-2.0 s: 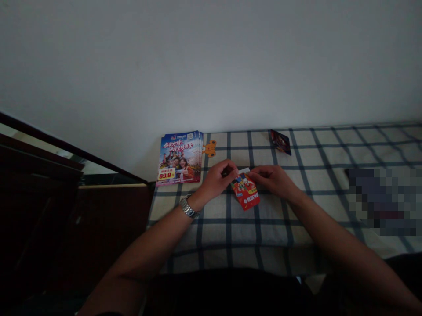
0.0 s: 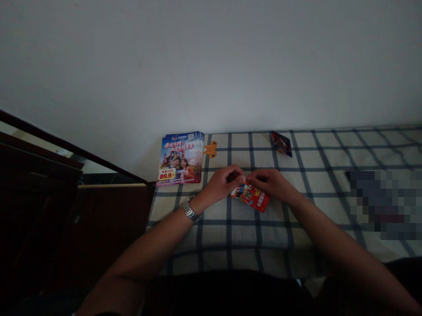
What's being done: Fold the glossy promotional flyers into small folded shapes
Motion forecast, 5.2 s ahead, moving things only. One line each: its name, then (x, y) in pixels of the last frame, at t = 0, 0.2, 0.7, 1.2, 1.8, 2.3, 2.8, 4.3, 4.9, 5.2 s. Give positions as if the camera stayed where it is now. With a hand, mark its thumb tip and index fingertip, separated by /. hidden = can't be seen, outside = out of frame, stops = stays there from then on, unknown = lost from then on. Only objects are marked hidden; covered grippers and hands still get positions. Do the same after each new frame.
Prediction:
red folded flyer with white text panel: (251, 195) (250, 195) (248, 190) (248, 193) (247, 191) (247, 192) (246, 190) (244, 187) stops

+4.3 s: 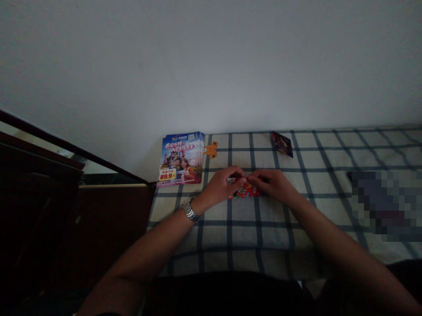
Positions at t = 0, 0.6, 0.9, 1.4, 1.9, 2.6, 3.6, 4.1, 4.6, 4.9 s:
red folded flyer with white text panel: (245, 188) (243, 187) (243, 187) (243, 187) (244, 185) (252, 178) (253, 168) stops
left hand: (245, 180)/(244, 181) (243, 178)/(243, 180) (244, 177)/(242, 179) (243, 176)/(242, 178) (244, 175)/(242, 176) (230, 171)/(241, 167) (234, 169)/(235, 167) (234, 171)/(236, 163) stops
right hand: (249, 179)/(248, 184) (251, 178)/(249, 183) (251, 179)/(246, 182) (251, 177)/(245, 180) (252, 176)/(248, 181) (258, 167)/(256, 170) (269, 157)/(256, 165) (259, 166)/(257, 165) stops

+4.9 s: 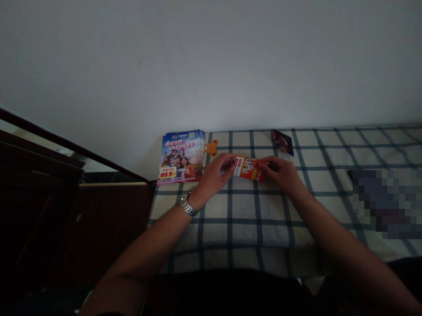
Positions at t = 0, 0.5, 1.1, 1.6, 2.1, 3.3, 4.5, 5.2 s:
red folded flyer with white text panel: (251, 169) (250, 170) (249, 169) (247, 169) (246, 163) (241, 162) (245, 166) (244, 166)
left hand: (233, 168)/(236, 158) (234, 168)/(237, 159) (237, 171)/(238, 170) (234, 177)/(243, 169) (232, 177)/(244, 170) (240, 182)/(244, 169) (247, 192)/(250, 185) (247, 192)/(248, 186)
right hand: (258, 166)/(257, 165) (257, 167)/(255, 165) (255, 172)/(252, 161) (256, 172)/(253, 171) (258, 173)/(254, 172) (256, 178)/(248, 174) (259, 171)/(259, 170) (253, 167)/(255, 166)

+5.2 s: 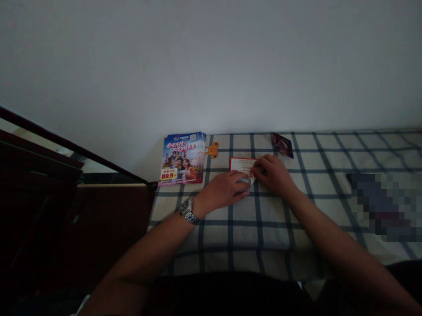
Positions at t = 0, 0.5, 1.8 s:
right hand: (253, 169)/(255, 169) (253, 169)/(255, 168) (255, 181)/(248, 176)

